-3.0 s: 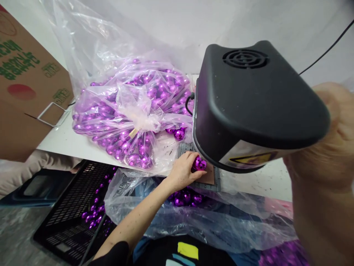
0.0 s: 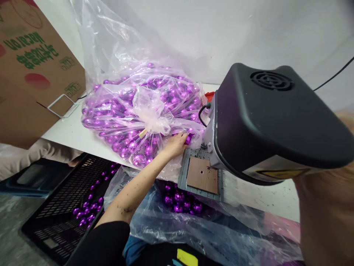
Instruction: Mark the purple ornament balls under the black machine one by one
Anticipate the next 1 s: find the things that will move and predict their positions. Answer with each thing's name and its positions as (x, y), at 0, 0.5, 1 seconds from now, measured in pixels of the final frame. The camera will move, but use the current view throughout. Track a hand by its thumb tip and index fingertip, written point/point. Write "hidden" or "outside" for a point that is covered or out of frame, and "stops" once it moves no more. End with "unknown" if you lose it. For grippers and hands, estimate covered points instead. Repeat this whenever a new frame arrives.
purple ornament ball: (187, 138) (182, 152) (191, 165)
left hand: (186, 143)/(190, 136) (181, 155)/(184, 145) (189, 161)/(193, 156)

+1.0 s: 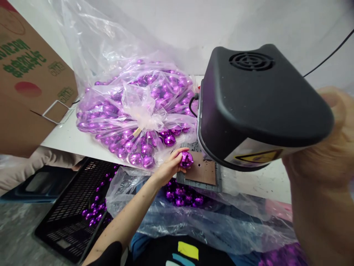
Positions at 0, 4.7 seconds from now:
left hand: (184, 156)/(189, 150) (175, 159)/(182, 152)
right hand: (337, 95)/(286, 119) (318, 101)/(284, 122)

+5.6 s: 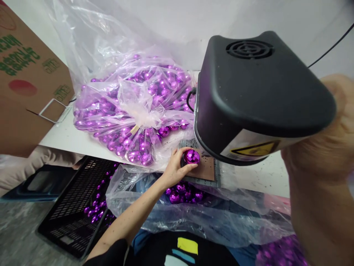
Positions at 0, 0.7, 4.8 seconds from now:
left hand: (197, 164)/(193, 150) (202, 166)/(202, 154) (165, 139)/(173, 135)
right hand: (327, 80)/(287, 110) (335, 81)/(284, 107) unknown

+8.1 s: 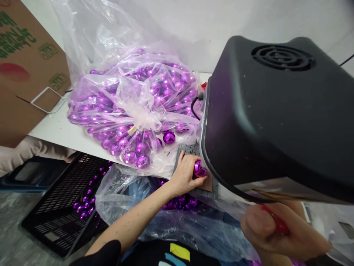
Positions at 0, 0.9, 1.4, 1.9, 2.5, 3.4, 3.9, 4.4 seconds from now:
purple ornament ball: (199, 169) (193, 174) hidden hidden hidden hidden hidden hidden
purple ornament ball: (169, 137) (169, 137) (169, 137) (173, 135) (183, 168) (196, 165) (187, 161) (192, 165)
red machine lever handle: (275, 220) hidden hidden hidden outside outside outside outside
left hand: (206, 178)/(206, 163) (201, 182)/(197, 166) (180, 220)/(182, 193) (177, 138)/(174, 131) (188, 168)/(187, 161) (204, 174)/(201, 160) (198, 169)/(193, 151) (199, 172)/(196, 159)
right hand: (253, 203)/(248, 202) (351, 127)/(305, 131) unknown

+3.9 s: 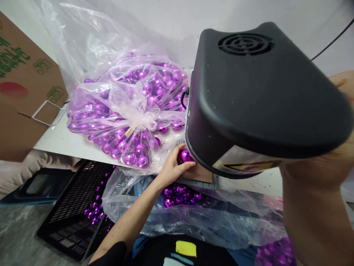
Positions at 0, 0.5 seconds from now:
red machine lever handle: (341, 83) (344, 104)
left hand: (196, 163)/(190, 146) (198, 165)/(194, 154)
right hand: (323, 90)/(287, 107) (310, 89)/(289, 106)

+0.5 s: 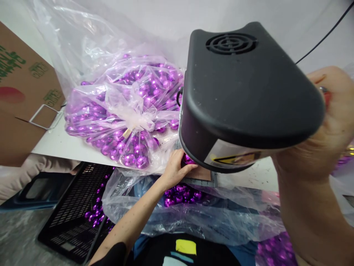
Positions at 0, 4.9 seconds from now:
left hand: (196, 164)/(192, 153) (175, 160)/(178, 153)

